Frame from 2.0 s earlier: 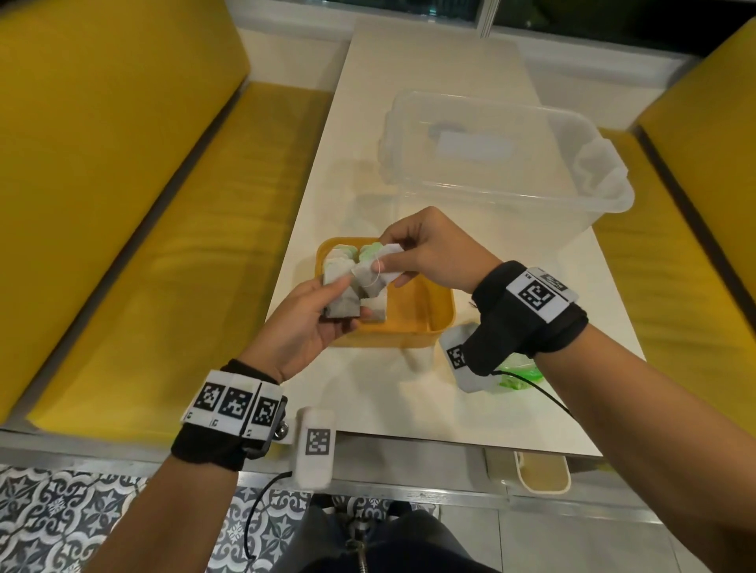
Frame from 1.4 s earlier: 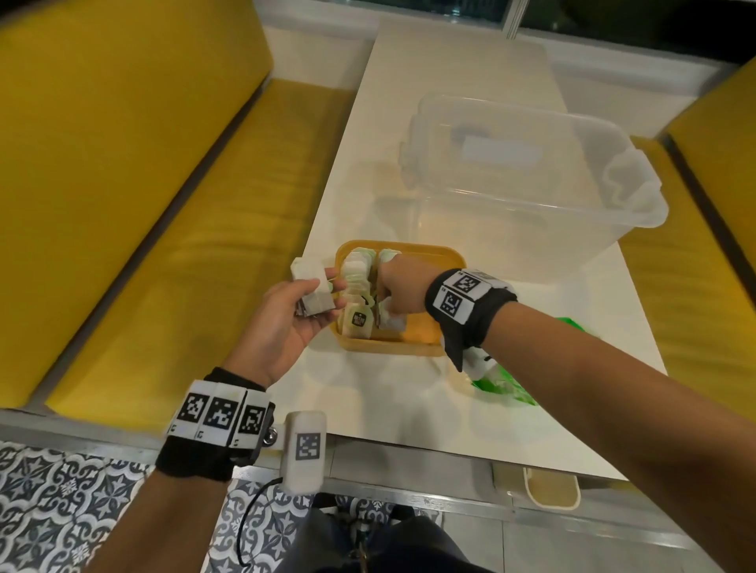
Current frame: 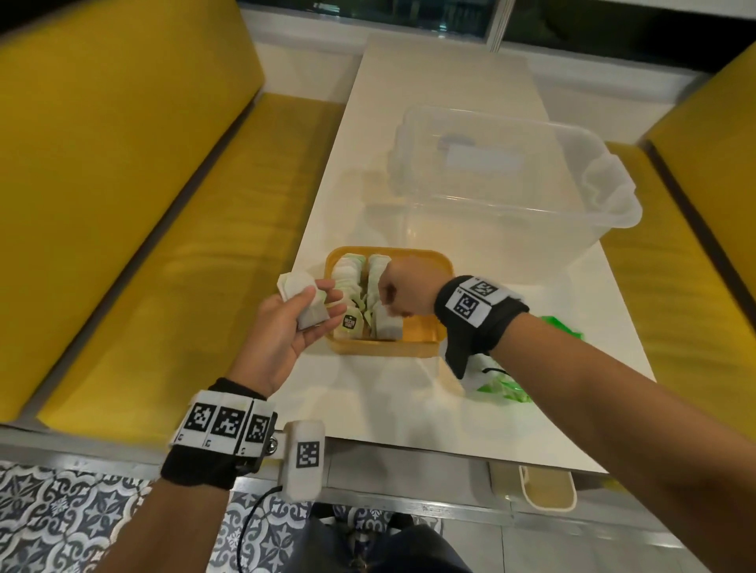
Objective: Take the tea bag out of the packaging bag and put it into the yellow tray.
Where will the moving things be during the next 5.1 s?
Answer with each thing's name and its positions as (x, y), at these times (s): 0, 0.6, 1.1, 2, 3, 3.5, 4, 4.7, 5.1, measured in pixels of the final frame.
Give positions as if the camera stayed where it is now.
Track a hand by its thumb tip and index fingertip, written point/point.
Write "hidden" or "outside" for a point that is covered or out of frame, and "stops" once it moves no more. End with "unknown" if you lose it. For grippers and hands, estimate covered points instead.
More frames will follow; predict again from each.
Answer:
white tea bag: (295, 287) (306, 292) (347, 286) (378, 310) hidden hidden hidden hidden hidden
small bunch of white tea bags: (308, 306) (318, 310) (356, 315) (289, 302) (350, 289) (373, 291) (378, 316) stops
left hand: (311, 286)/(332, 283) (316, 291)/(338, 287) (372, 296)/(382, 285) (301, 296)/(315, 296) (363, 298)/(348, 279) (341, 307)/(332, 282) (343, 337)/(348, 327) (349, 333)/(355, 326) (347, 331)/(354, 324)
right hand: (392, 305)/(387, 304) (384, 300)/(392, 298) (354, 293)/(354, 285) (382, 312)/(381, 308) (358, 296)/(363, 289) (385, 288)/(389, 291) (395, 323)/(398, 325) (373, 320)/(380, 320) (385, 319)/(389, 306)

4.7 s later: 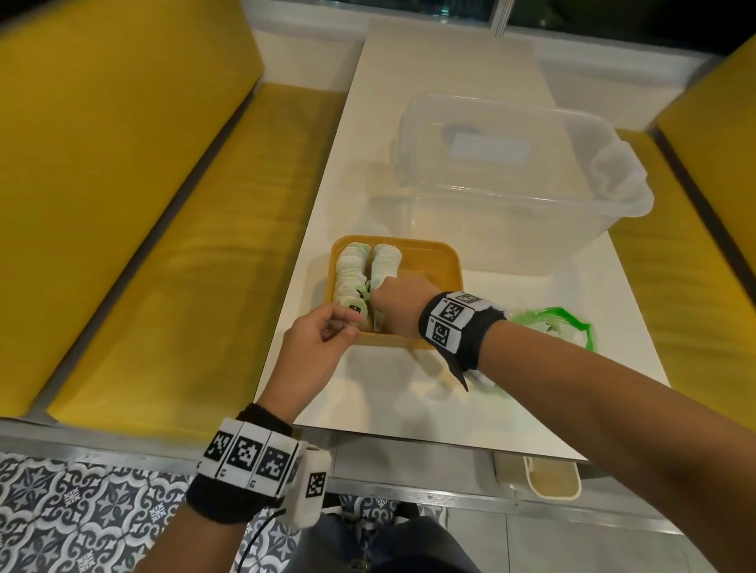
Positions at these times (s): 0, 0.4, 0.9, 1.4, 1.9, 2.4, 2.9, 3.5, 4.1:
green and clear packaging bag: (543, 340) (543, 340) (543, 340) (548, 357) (528, 351) (504, 349) stops
white tea bag: hidden hidden hidden hidden (516, 345) (538, 299) (482, 303) (473, 277) (478, 294)
white tea bag with green tag: hidden hidden hidden hidden hidden hidden hidden (536, 295) (508, 280)
left hand: (355, 327)/(362, 320) (353, 324)/(360, 318) (399, 315)/(409, 308) (536, 354)/(543, 340) (507, 357)/(532, 318) (553, 317)/(560, 302) (492, 282)/(510, 313) (483, 263)/(499, 272) (505, 297)/(515, 283)
right hand: (379, 313)/(386, 313) (392, 312)/(395, 299) (499, 259)/(505, 263) (538, 358)/(542, 363) (546, 351)/(532, 352) (552, 301)/(551, 290) (522, 330)/(520, 331) (544, 286)/(548, 293) (499, 276)/(497, 282)

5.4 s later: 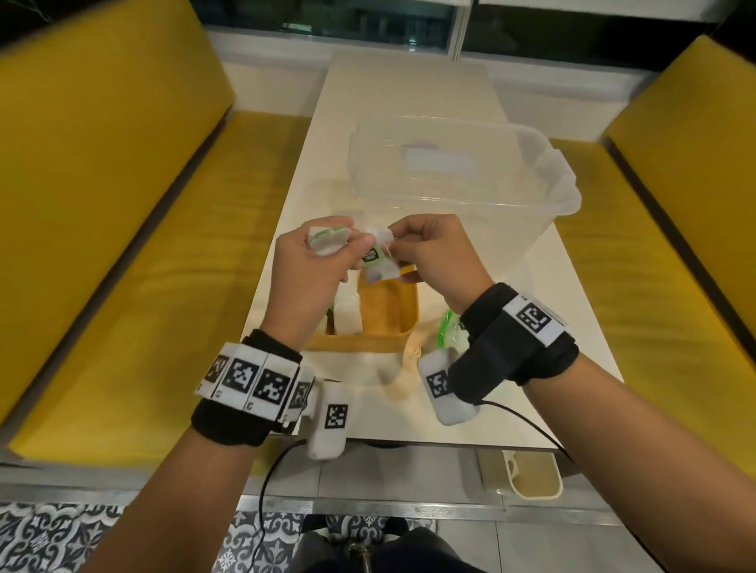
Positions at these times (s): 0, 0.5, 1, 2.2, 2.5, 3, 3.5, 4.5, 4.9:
white tea bag: (327, 240) (331, 241) (267, 250) (266, 258) (280, 259) (287, 268) (282, 271) stops
white tea bag with green tag: (378, 256) (366, 265) (364, 263) (370, 267) (374, 267) (375, 275) (372, 281) (373, 280) (374, 286)
left hand: (367, 234)/(362, 230) (372, 246)/(347, 233) (299, 241)/(293, 250) (294, 244)/(292, 259) (288, 259)/(289, 244) (289, 263)/(298, 248) (286, 263)/(294, 252) (280, 265)/(286, 249) (280, 263)/(282, 246)
right hand: (385, 247)/(381, 246) (363, 265)/(359, 251) (373, 263)/(371, 262) (389, 260)/(386, 251) (392, 241)/(389, 240) (386, 253)/(379, 249) (375, 254)/(369, 250) (374, 257)/(369, 247) (368, 279)/(375, 278)

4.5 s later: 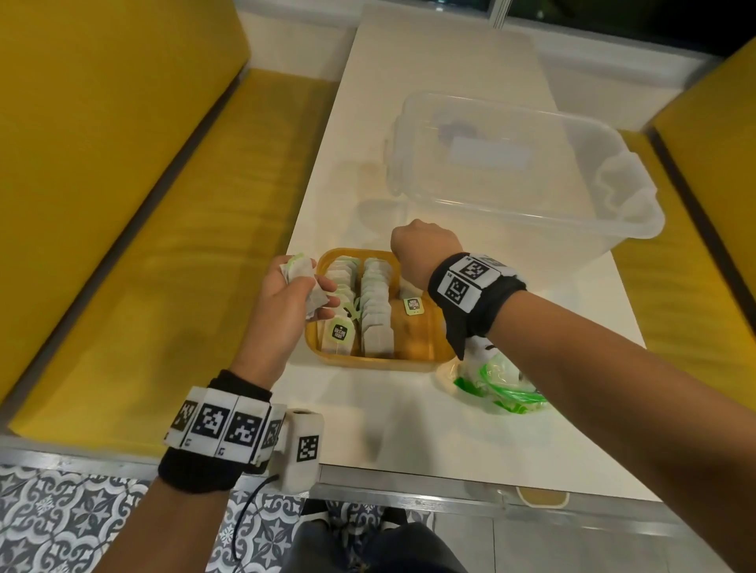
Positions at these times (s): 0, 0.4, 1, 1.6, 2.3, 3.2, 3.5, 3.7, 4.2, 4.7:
white tea bag: (306, 284) (307, 283) (352, 284) (378, 303) (310, 285) (355, 273) (392, 274) (412, 268) (411, 289) (408, 292)
white tea bag with green tag: (411, 295) (411, 300) (422, 308) stops
white tea bag: hidden hidden (353, 270) (401, 280) (409, 286) (413, 290) (413, 290) (413, 290) hidden hidden
left hand: (310, 275)/(318, 258) (310, 274)/(313, 254) (362, 277)/(376, 276) (382, 259)/(392, 272) (306, 258)/(322, 275) (367, 279)/(356, 256) (382, 286)/(384, 274) (372, 292)/(378, 271) (332, 296)/(345, 285) (328, 294)/(341, 288)
right hand: (411, 265)/(406, 253) (402, 288)/(408, 286) (382, 266)/(374, 265) (413, 266)/(415, 261) (422, 267)/(417, 264) (365, 261)/(361, 255) (399, 261)/(395, 258) (419, 251)/(413, 248) (418, 275)/(409, 277) (425, 262)/(412, 266)

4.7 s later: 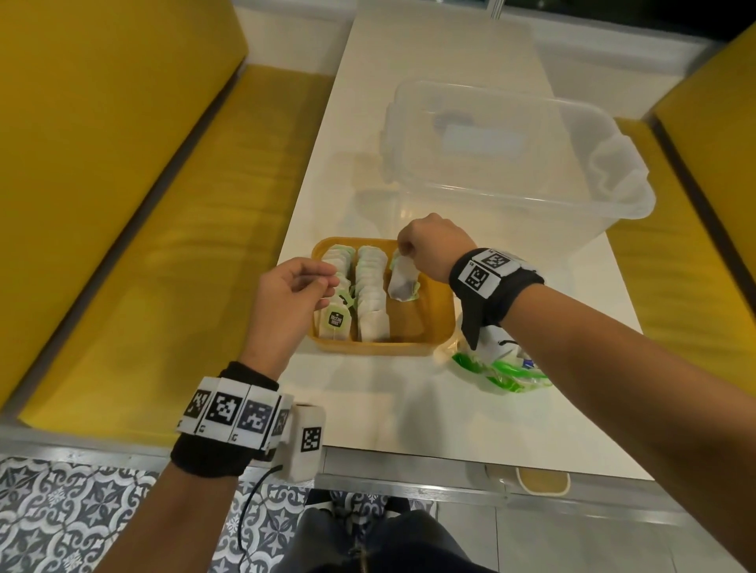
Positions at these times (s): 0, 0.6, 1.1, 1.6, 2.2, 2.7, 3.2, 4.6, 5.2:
white tea bag: (403, 279) (403, 283) (405, 282) (405, 282) (402, 286) (404, 280) (407, 279) (331, 254) (342, 245)
left hand: (322, 279)/(334, 272) (313, 277)/(325, 271) (315, 279)/(328, 272) (310, 280)/(323, 274) (328, 286)/(342, 281) (348, 273)/(363, 268) (386, 267)/(390, 257) (330, 253)/(331, 249) (341, 242)/(343, 238)
right hand: (418, 249)/(406, 252) (412, 258)/(413, 256) (414, 255)/(406, 253) (410, 252)/(398, 250) (401, 290)/(410, 279) (412, 269)/(418, 269) (407, 272)/(414, 268) (391, 277)/(395, 273) (410, 247)/(407, 245)

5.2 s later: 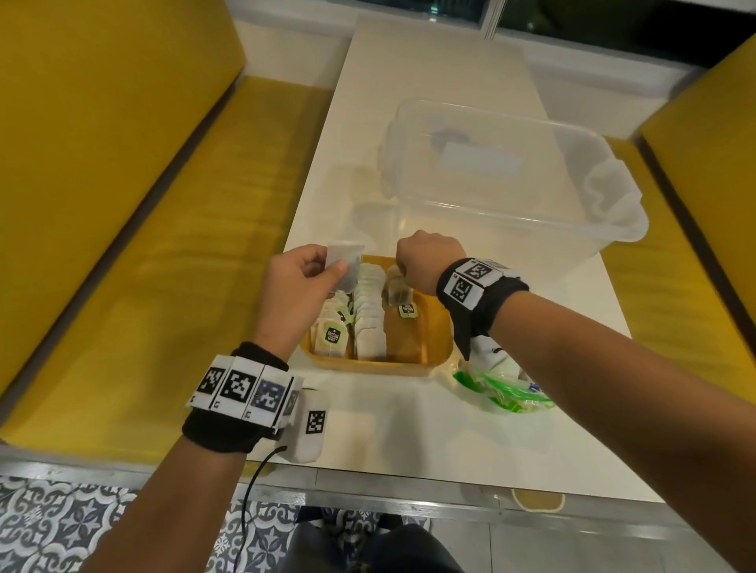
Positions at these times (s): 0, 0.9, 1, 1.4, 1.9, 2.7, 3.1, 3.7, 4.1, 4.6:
white tea bag: (344, 265) (410, 282) (414, 289) (413, 290) (416, 305) (402, 288) (402, 295) (395, 305) (397, 285) (394, 291)
white tea bag with green tag: (399, 294) (412, 309) stops
left hand: (343, 261)/(345, 257) (405, 276)/(408, 279) (404, 286)/(405, 290) (404, 294)/(407, 294) (392, 315)/(390, 303) (411, 360)/(404, 367) (412, 358)/(406, 364) (413, 355)/(417, 354) (410, 353)/(410, 358) (414, 335)/(409, 321)
right hand: (410, 265)/(407, 262) (438, 263)/(434, 268) (455, 269)/(450, 275) (499, 290)/(491, 298) (425, 284)/(423, 274) (411, 274)/(409, 270) (414, 261)/(408, 266) (394, 310)/(400, 295) (397, 289)/(405, 275) (401, 280)/(402, 277)

